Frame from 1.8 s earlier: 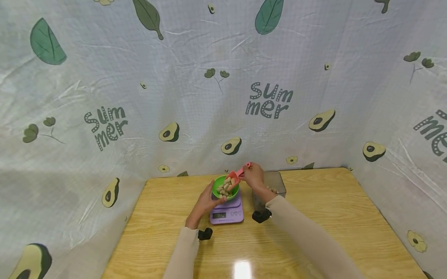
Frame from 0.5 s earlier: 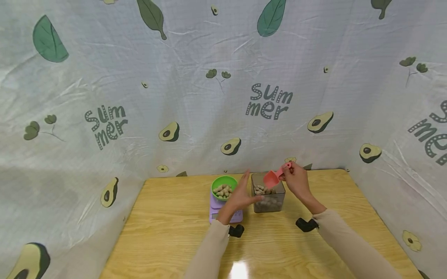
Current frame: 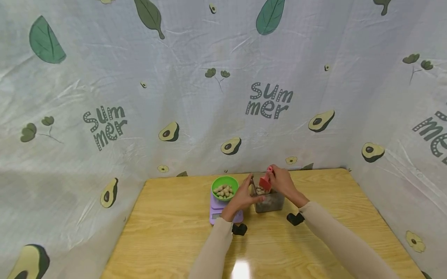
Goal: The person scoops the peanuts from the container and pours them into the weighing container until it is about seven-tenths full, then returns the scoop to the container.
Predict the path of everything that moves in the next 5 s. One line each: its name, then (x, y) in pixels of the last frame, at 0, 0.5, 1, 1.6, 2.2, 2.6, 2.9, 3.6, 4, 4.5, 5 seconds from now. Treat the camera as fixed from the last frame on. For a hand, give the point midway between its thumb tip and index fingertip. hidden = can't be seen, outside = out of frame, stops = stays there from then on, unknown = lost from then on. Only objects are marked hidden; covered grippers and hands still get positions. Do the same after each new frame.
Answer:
pink plastic scoop: (266, 181) (269, 184) (271, 183) (270, 182) (275, 180) (271, 174) (264, 171) (244, 173) (238, 176) (232, 175) (249, 168)
scoopful of peanuts: hidden hidden hidden (261, 186) (268, 182) (264, 176) (258, 174) (237, 176) (232, 181) (227, 185) hidden
left hand: (255, 184) (255, 183) (256, 183) (255, 183) (254, 183) (248, 178) (237, 175) (219, 182) (216, 187) stops
right hand: (265, 173) (269, 174) (274, 174) (279, 173) (288, 174) (284, 167) (277, 164) (255, 165) (247, 168) (233, 166) (259, 161)

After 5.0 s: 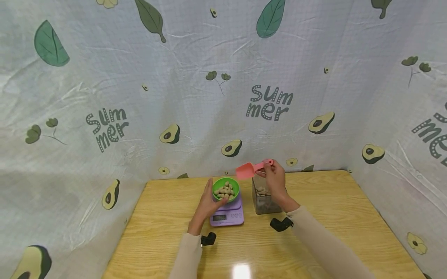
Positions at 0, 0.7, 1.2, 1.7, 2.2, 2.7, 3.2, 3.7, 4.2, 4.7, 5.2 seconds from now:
pink plastic scoop: (249, 170) (274, 178) (271, 183) (269, 186) (270, 186) (271, 183) (275, 182) (269, 173) (251, 173) (239, 176) (236, 176)
scoopful of peanuts: hidden hidden hidden hidden (261, 192) (262, 186) (267, 184) (261, 176) (244, 175) (232, 181) (229, 184)
left hand: (217, 188) (251, 183) (257, 184) (256, 186) (257, 186) (257, 186) (256, 185) (244, 178) (223, 178) (216, 185) (218, 190)
right hand: (259, 162) (279, 168) (271, 173) (269, 177) (274, 176) (281, 174) (288, 174) (282, 167) (264, 166) (250, 168) (240, 166)

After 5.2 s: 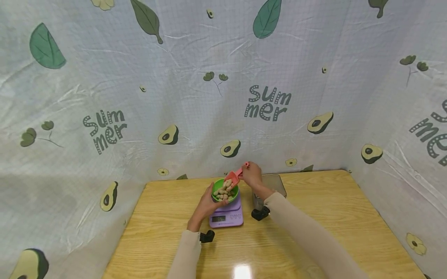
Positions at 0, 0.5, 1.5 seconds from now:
pink plastic scoop: (235, 177) (230, 175) (271, 181)
left hand: (217, 191) (217, 191) (221, 182)
right hand: (238, 167) (230, 169) (280, 169)

